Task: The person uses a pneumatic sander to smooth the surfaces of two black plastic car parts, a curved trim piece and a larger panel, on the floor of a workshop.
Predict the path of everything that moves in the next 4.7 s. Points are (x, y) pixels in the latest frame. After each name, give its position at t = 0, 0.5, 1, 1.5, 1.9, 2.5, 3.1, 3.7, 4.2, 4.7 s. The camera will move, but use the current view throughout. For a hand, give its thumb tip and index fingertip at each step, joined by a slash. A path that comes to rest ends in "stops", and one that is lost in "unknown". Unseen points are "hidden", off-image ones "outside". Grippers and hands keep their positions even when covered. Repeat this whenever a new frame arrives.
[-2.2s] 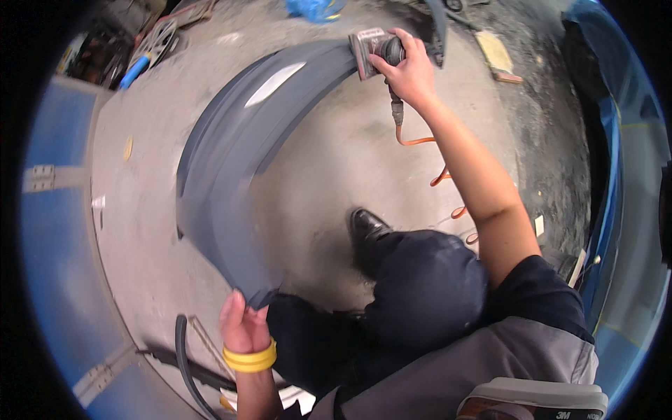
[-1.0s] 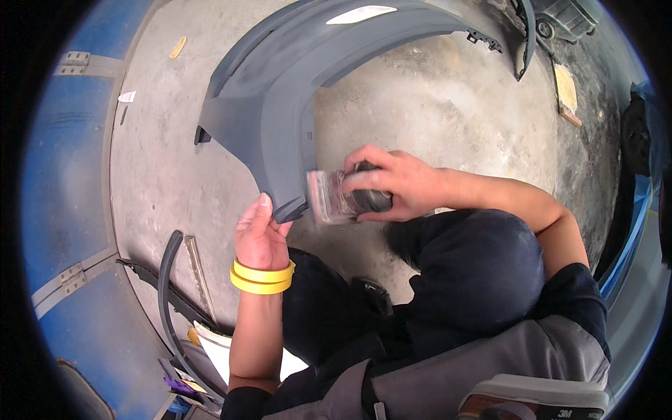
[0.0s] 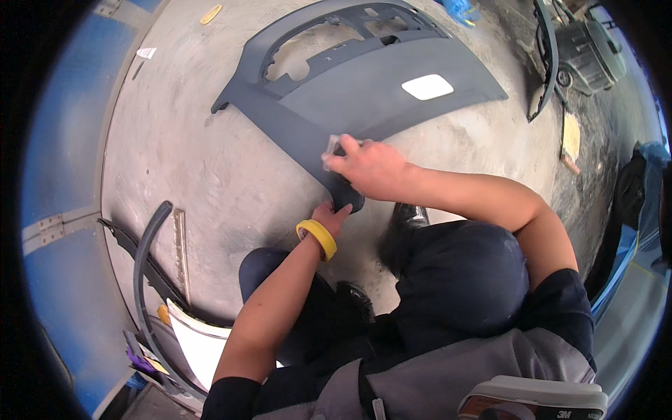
dark gray plastic bumper panel: (352, 84) (293, 153) (265, 161) (247, 165) (279, 185) (252, 167) (252, 167) (252, 167) (258, 131) (241, 174)
pneumatic sander with orange hose: (338, 157) (279, 111) (271, 119) (300, 192) (274, 154) (287, 153) (320, 195) (307, 169) (303, 131) (272, 90)
left hand: (348, 204)/(339, 213) (352, 202)/(347, 209) (350, 209)/(343, 215) (342, 222)/(335, 223) (336, 225)/(337, 214) (303, 194)/(307, 184) (278, 209)/(286, 199) (282, 202)/(291, 192) (323, 186)/(315, 174) (338, 202)/(327, 208)
right hand: (352, 171)/(331, 155) (287, 118)/(264, 105) (269, 125)/(250, 112) (311, 189)/(297, 191) (284, 156)/(267, 152) (306, 163)/(281, 150) (330, 212)/(313, 214) (326, 177)/(300, 175) (320, 140)/(291, 126) (273, 92)/(252, 85)

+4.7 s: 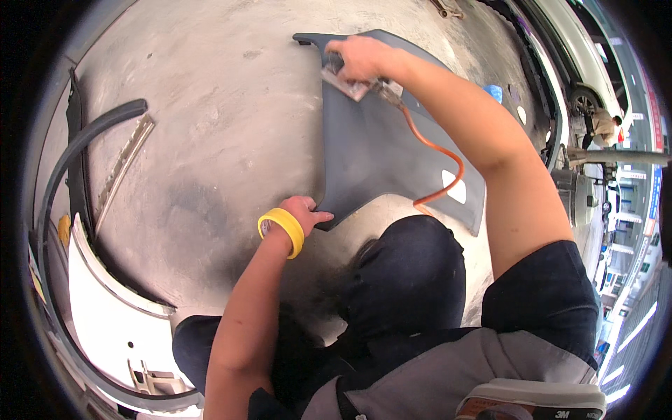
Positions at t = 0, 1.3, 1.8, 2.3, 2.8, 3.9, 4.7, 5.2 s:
dark gray plastic bumper panel: (394, 136) (360, 159) (361, 171) (366, 152) (365, 142) (376, 144) (327, 160) (411, 144)
pneumatic sander with orange hose: (346, 76) (341, 126) (309, 138) (323, 81) (343, 85) (356, 76) (321, 57) (405, 85)
left hand: (327, 216)/(309, 216) (313, 246)/(299, 239) (312, 244)/(296, 238) (312, 245)/(295, 239) (311, 246)/(297, 236) stops
right hand: (349, 79)/(331, 56) (357, 133)/(325, 123) (309, 141)/(298, 137) (323, 83)/(301, 62) (346, 90)/(326, 66) (360, 83)/(343, 57) (323, 60)/(311, 37) (408, 92)/(409, 68)

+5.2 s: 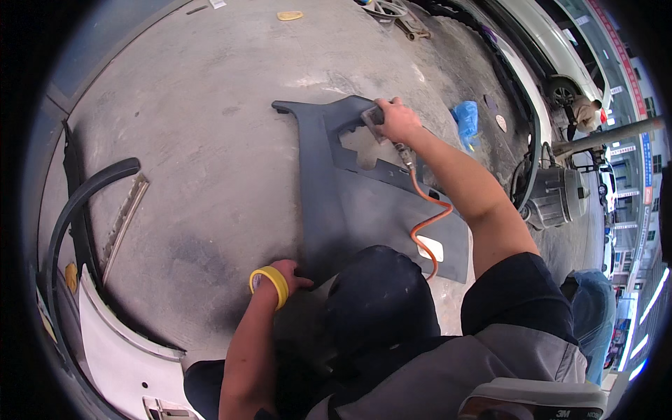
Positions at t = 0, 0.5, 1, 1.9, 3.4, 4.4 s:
dark gray plastic bumper panel: (373, 194) (369, 195) (366, 196) (382, 189) (258, 205) (249, 203)
pneumatic sander with orange hose: (377, 122) (332, 116) (343, 104) (404, 113) (249, 108) (265, 112)
left hand: (309, 284)/(295, 276) (308, 288)/(295, 280) (307, 289)/(294, 280) (321, 251)/(313, 251) (220, 239)/(216, 171) (237, 231)/(223, 173)
right hand: (380, 129)/(379, 104) (332, 118)/(329, 93) (336, 114)/(338, 91) (406, 125)/(401, 102) (264, 111)/(250, 102) (280, 116)/(263, 106)

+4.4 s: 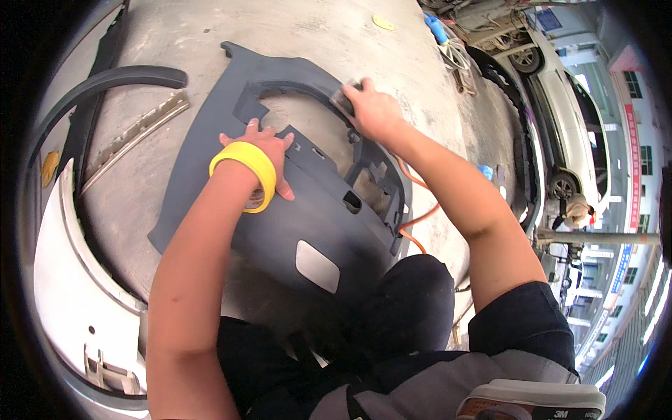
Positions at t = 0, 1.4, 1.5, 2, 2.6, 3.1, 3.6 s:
dark gray plastic bumper panel: (304, 178) (306, 180) (301, 180) (320, 193) (317, 201) stops
pneumatic sander with orange hose: (348, 102) (333, 73) (310, 64) (406, 145) (415, 163) (416, 177) (413, 182)
left hand: (283, 201)/(287, 137) (275, 207)/(282, 141) (276, 207)/(282, 142) (258, 208)/(276, 137) (243, 204)/(271, 133) (253, 208)/(270, 131) (260, 204)/(274, 133)
right hand: (360, 112)/(348, 95) (330, 75)/(323, 51) (306, 66)/(298, 43) (407, 150)/(403, 126) (416, 166)/(423, 142) (417, 192)/(415, 170) (410, 196)/(414, 170)

